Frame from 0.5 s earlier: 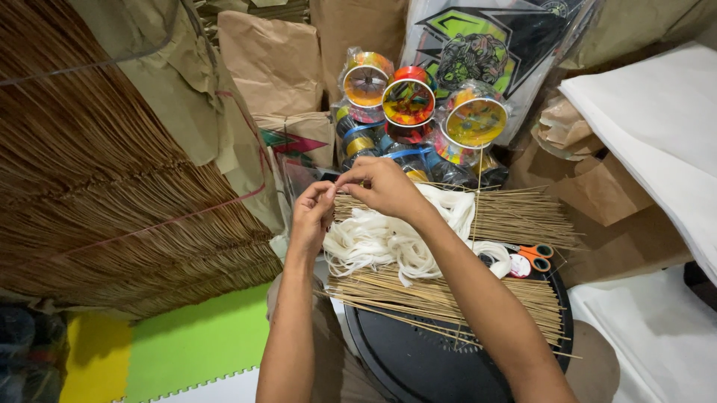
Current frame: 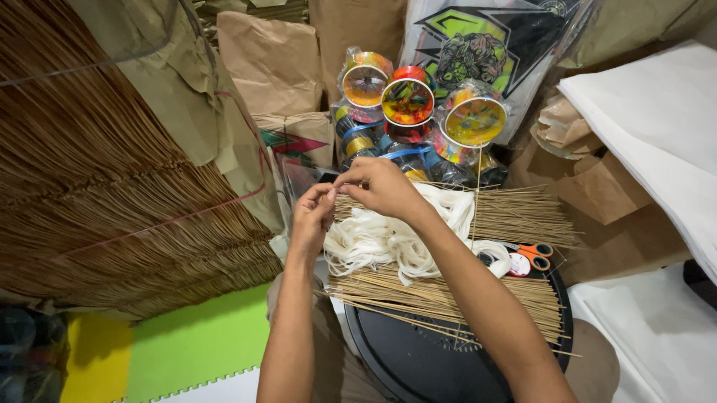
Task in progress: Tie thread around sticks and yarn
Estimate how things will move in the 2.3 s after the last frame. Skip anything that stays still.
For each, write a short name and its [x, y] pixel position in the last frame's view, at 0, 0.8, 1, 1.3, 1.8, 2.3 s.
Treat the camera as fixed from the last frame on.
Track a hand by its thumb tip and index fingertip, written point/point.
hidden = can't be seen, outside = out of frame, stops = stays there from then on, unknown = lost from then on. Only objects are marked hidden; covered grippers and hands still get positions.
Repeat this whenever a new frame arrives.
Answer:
left hand: [333, 192]/[335, 188] [337, 200]/[340, 196] [337, 200]/[341, 197] [339, 200]/[342, 196] [341, 206]/[344, 202] [342, 209]/[345, 206]

